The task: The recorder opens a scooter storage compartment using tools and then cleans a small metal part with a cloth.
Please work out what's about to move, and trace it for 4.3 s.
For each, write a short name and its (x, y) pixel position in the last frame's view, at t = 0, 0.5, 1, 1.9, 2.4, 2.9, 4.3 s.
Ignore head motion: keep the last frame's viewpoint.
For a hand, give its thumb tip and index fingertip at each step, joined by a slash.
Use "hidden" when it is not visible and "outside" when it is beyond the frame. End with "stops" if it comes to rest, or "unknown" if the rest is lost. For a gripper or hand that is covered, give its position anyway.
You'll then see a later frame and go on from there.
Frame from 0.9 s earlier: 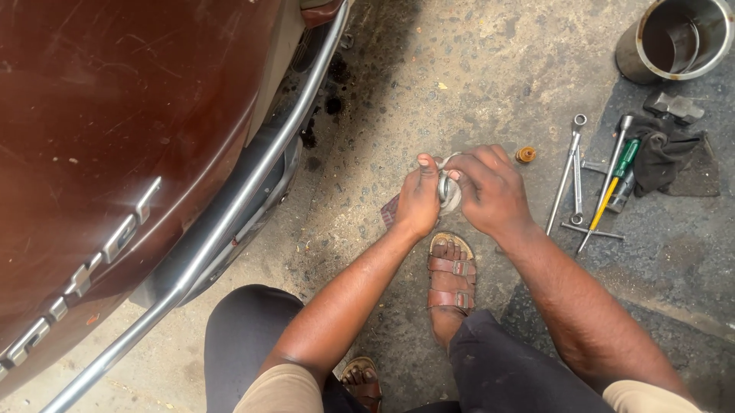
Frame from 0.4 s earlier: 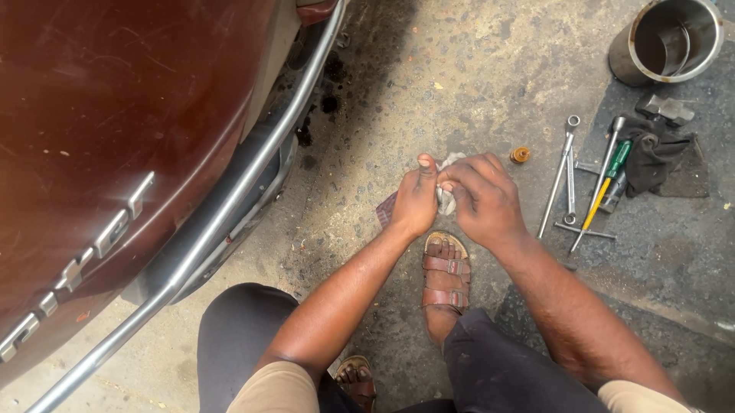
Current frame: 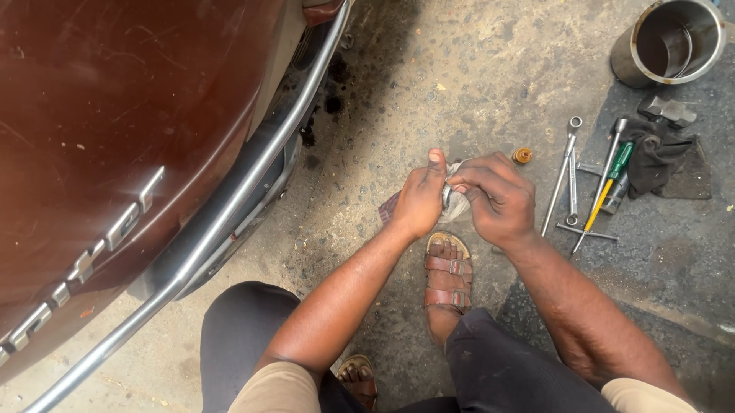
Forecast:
grey and maroon cloth rag: (454, 200) (443, 188) (433, 173) (425, 176) (418, 180) (415, 166) (413, 164)
small round metal part: (446, 195) (440, 193) (421, 155) (417, 163) (415, 167) hidden (403, 164)
left hand: (434, 152)/(441, 194) (427, 168)/(434, 182) (397, 124)/(426, 157) (402, 147)/(427, 152) (401, 144)/(420, 151) (401, 141)/(421, 144) (392, 144)/(408, 142)
right hand: (460, 182)/(455, 177) (448, 179)/(445, 173) (425, 213)/(423, 206) (426, 180)/(427, 166) (423, 180)/(427, 172) (418, 182)/(419, 164) (414, 191)/(410, 180)

